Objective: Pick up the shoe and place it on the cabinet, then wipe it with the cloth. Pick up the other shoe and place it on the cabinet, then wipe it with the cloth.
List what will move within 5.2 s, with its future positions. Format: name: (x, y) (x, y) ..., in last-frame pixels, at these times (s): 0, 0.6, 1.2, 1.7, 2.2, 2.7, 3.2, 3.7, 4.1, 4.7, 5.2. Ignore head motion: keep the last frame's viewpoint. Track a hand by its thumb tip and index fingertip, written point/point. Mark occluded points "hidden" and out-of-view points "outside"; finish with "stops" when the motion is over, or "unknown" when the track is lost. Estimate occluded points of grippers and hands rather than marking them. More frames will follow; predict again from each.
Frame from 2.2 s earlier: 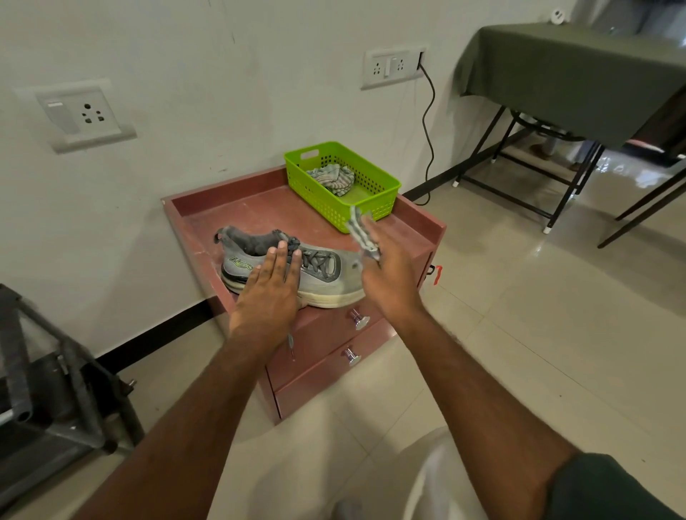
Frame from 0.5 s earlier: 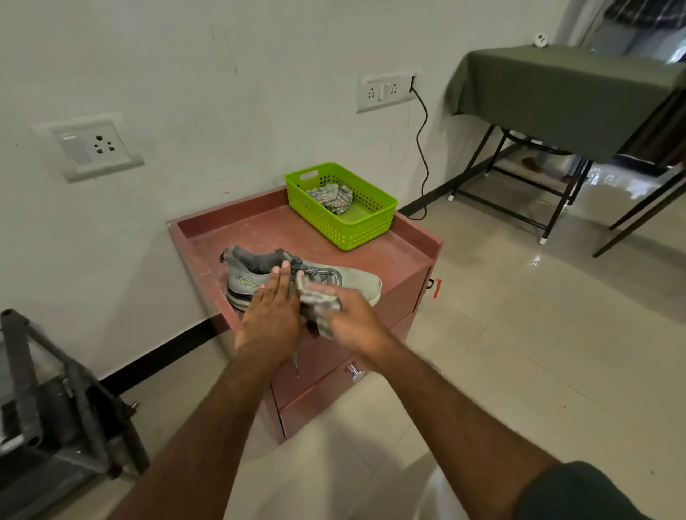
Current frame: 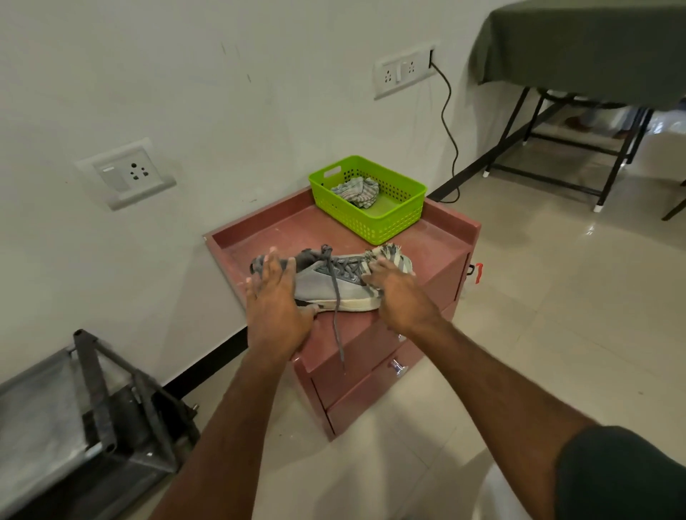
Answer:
grey sneaker: (327, 281) (326, 281) (297, 263) (305, 276) (321, 232) stops
grey sneaker: hidden hidden outside outside outside outside outside outside outside (269, 291) (284, 284)
striped cloth: (390, 261) (385, 248) (350, 261) (342, 275) (375, 242) (390, 262) (380, 258) stops
left hand: (319, 306)/(292, 256) (303, 307)/(284, 286) (285, 293)/(251, 289) (324, 308)/(306, 285) (339, 264)/(335, 253) (318, 272)/(308, 254) outside outside outside (227, 356)/(213, 370) (283, 323)/(272, 340)
right hand: (391, 300)/(361, 272) (395, 275)/(380, 244) (370, 281)/(352, 249) (366, 289)/(344, 264) (391, 261)/(372, 246) (356, 285)/(347, 269) (155, 459)/(130, 446) outside outside (303, 352)/(285, 331) (320, 320)/(314, 282)

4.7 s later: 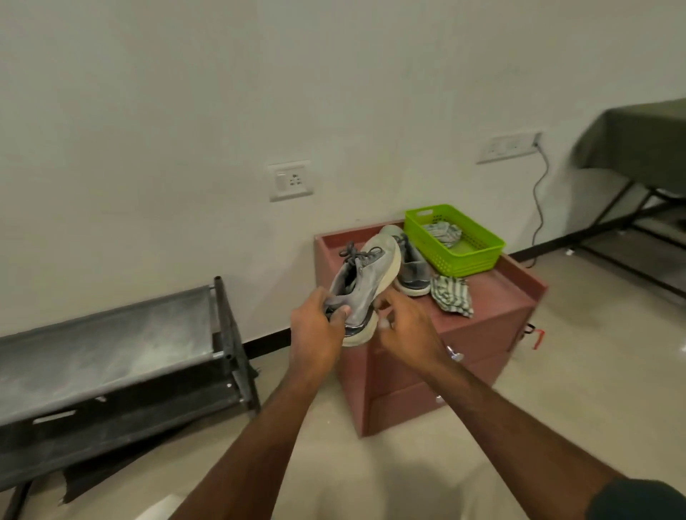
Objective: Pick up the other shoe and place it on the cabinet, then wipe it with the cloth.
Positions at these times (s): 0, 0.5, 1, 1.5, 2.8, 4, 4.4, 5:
grey sneaker: (362, 286) (373, 286) (379, 318) (378, 301) (377, 301) (375, 290) (372, 284) (381, 283)
striped cloth: (451, 295) (451, 295) (451, 295) (451, 295) (424, 296) (421, 304) (394, 319) (407, 314)
left hand: (345, 309)/(337, 312) (383, 301)/(373, 309) (334, 315)/(333, 309) (426, 325)/(405, 303) (415, 344)/(375, 294) (415, 335)/(377, 295) (394, 327)/(378, 301) (415, 329)/(389, 299)
right hand: (389, 327)/(380, 309) (402, 312)/(405, 285) (446, 301)/(448, 281) (416, 332)/(422, 322) (431, 307)/(424, 291) (435, 309)/(424, 291) (401, 330)/(388, 326) (427, 327)/(404, 315)

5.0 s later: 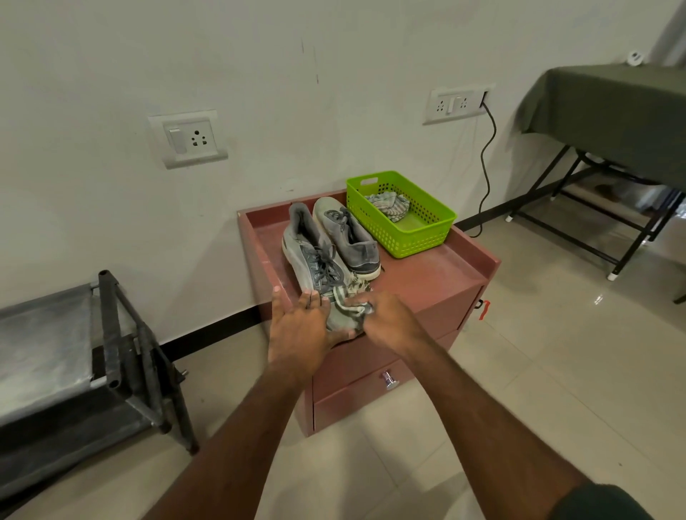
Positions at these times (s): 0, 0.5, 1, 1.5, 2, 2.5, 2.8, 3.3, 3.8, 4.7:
striped cloth: (349, 301) (363, 294) (376, 275) (379, 276) (368, 303) (382, 284) (346, 306) (349, 306) (338, 295) (372, 249)
left hand: (356, 327)/(325, 290) (356, 323)/(326, 286) (358, 323)/(330, 285) (356, 324)/(330, 286) (354, 321)/(331, 285) (356, 322)/(332, 286) (355, 326)/(332, 291) (355, 325)/(333, 294) (301, 318)/(323, 296) (357, 334)/(313, 266)
right hand: (370, 322)/(343, 310) (367, 319)/(348, 303) (377, 308)/(360, 279) (395, 299)/(372, 273) (389, 306)/(369, 283) (388, 285)/(378, 273) (355, 325)/(341, 322) (352, 327)/(332, 315) (334, 335)/(326, 296) (380, 284)/(373, 243)

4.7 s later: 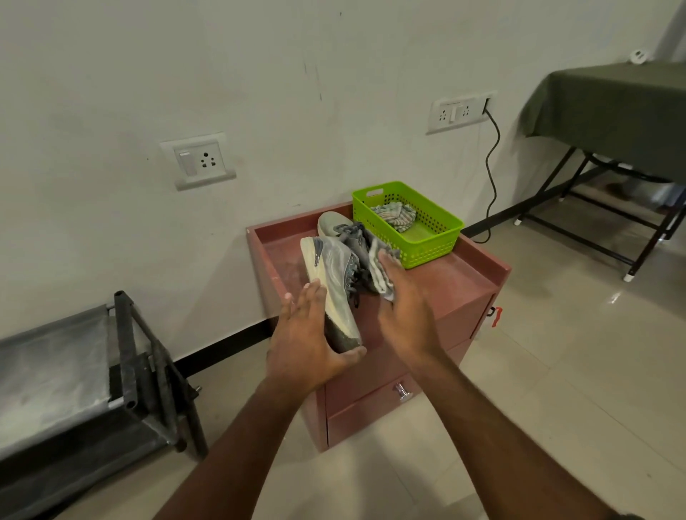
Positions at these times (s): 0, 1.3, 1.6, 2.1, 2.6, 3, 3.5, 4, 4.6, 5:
striped cloth: (381, 267) (397, 313) (350, 315) (389, 298) (347, 337) (346, 317) (383, 291) (392, 276) (348, 221) (322, 232)
left hand: (368, 349)/(322, 282) (362, 362)/(324, 281) (362, 356)/(323, 281) (366, 359)/(321, 277) (363, 360)/(322, 282) (360, 357)/(325, 279) (380, 351)/(339, 278) (354, 354)/(325, 284) (352, 350)/(327, 290) (350, 349)/(326, 289)
right hand: (389, 298)/(381, 257) (414, 316)/(398, 308) (365, 333)/(336, 301) (399, 316)/(382, 288) (372, 358)/(341, 313) (363, 333)/(342, 294) (374, 322)/(357, 290) (398, 303)/(388, 264) (361, 230)/(357, 223) (339, 247)/(324, 238)

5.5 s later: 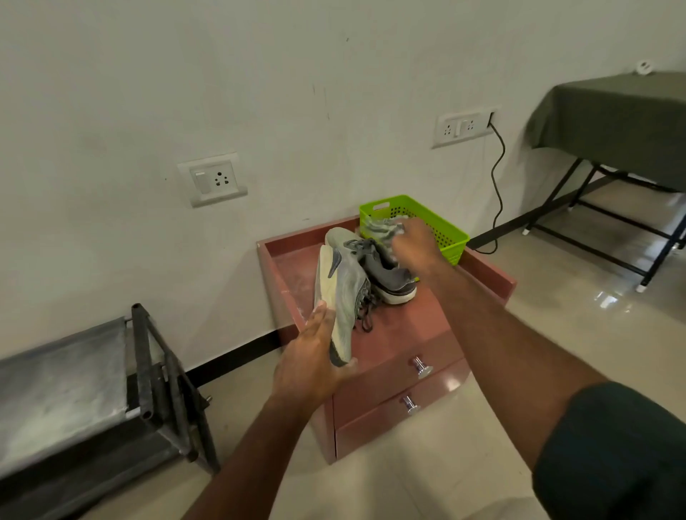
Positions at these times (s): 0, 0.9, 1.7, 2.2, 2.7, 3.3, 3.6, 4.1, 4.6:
grey sneaker: (342, 299) (338, 297) (327, 299) stops
striped cloth: (385, 235) (358, 237) (335, 292) (335, 257) (318, 253) (331, 270) (357, 299) (344, 300) (345, 288)
left hand: (360, 358)/(331, 301) (363, 365)/(331, 296) (354, 348)/(320, 287) (353, 348)/(323, 287) (354, 348)/(325, 287) (355, 349)/(328, 289) (357, 351)/(330, 293) (355, 353)/(327, 294) (357, 351)/(333, 293)
right hand: (396, 243)/(382, 236) (368, 258)/(360, 234) (360, 314)/(331, 286) (350, 287)/(336, 263) (341, 267)/(328, 243) (351, 291)/(333, 264) (374, 307)/(367, 302) (358, 322)/(330, 303) (358, 312)/(348, 294)

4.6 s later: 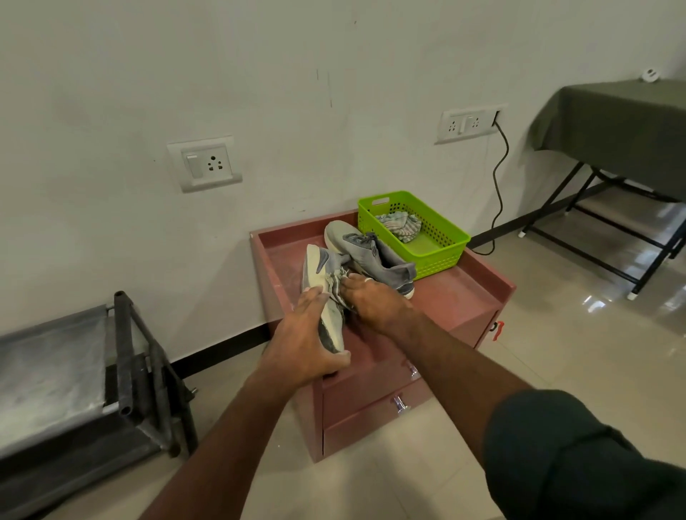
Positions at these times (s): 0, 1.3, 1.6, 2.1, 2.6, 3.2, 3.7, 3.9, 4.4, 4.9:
striped cloth: (341, 285) (339, 281) (362, 352) (344, 333) (338, 322) (354, 313) (361, 314) (370, 284) (371, 278) (377, 270)
right hand: (353, 310)/(343, 292) (336, 296)/(326, 291) (364, 360)/(345, 348) (357, 357)/(330, 326) (361, 347)/(333, 305) (377, 343)/(353, 308) (375, 343)/(349, 309) (385, 317)/(377, 276) (380, 319)/(366, 280) (392, 307)/(383, 270)

